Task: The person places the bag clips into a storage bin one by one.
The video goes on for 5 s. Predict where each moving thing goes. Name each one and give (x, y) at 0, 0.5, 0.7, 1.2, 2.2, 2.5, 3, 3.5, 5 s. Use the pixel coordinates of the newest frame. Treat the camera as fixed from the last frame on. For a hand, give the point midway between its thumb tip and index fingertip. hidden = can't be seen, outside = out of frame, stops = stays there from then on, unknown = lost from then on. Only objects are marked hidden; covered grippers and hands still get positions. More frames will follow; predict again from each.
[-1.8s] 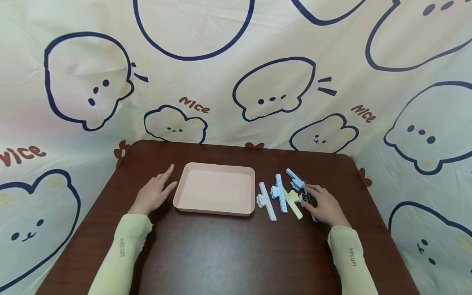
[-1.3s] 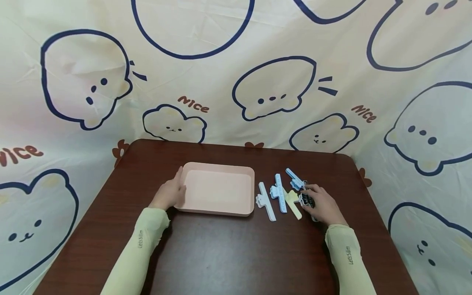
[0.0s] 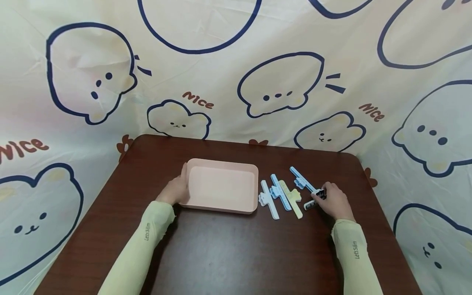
black patterned bag clip: (317, 197) (314, 200) (313, 200) (315, 206) (314, 207) (315, 202) (312, 185) (287, 181) (230, 176)
right hand: (313, 193) (312, 195) (314, 199) (312, 200) (309, 204) (312, 201) (309, 184) (285, 180) (227, 175)

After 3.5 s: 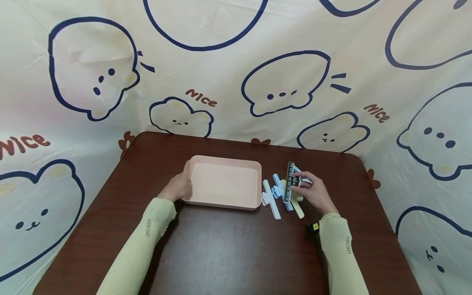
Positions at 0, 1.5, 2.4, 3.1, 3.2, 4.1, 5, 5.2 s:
black patterned bag clip: (290, 181) (232, 175) (220, 183) (215, 184) (214, 183) (202, 181) (197, 180) (197, 180)
right hand: (288, 181) (229, 174) (217, 182) (212, 183) (211, 183) (199, 179) stops

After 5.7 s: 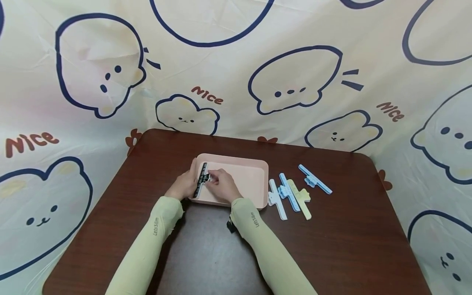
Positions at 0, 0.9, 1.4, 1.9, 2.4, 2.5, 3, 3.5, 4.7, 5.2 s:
right hand: (202, 177) (238, 163) (286, 163) (301, 174) (303, 178) (303, 178) (307, 177) (310, 174) (318, 176) (317, 174)

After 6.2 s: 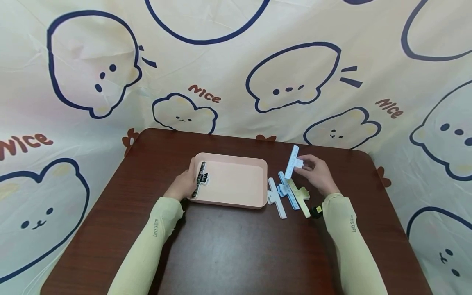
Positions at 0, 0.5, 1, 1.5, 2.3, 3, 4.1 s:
light blue bag clip: (293, 162) (280, 166) (267, 169) (256, 171) (245, 178) (239, 183) (225, 182)
right hand: (292, 164) (280, 168) (267, 170) (255, 172) (244, 178) (237, 183) (223, 182)

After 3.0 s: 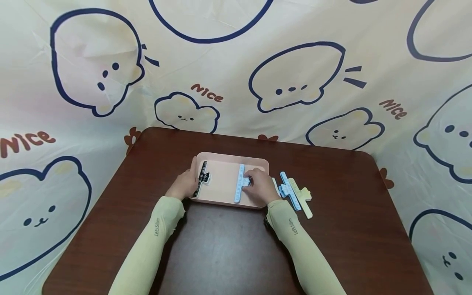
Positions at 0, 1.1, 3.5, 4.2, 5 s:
light blue bag clip: (241, 183) (227, 181) (216, 181) stops
right hand: (238, 182) (224, 181) (249, 167) (292, 190) (298, 193)

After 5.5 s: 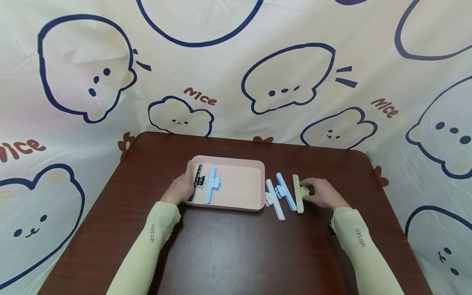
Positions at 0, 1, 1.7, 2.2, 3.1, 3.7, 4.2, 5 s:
pale yellow bag clip: (299, 193) (295, 182) (288, 180) (278, 178) (256, 178) (248, 180) (242, 183) (233, 185)
right hand: (296, 191) (293, 182) (288, 181) (277, 179) (255, 178) (246, 181) (239, 184) (231, 186)

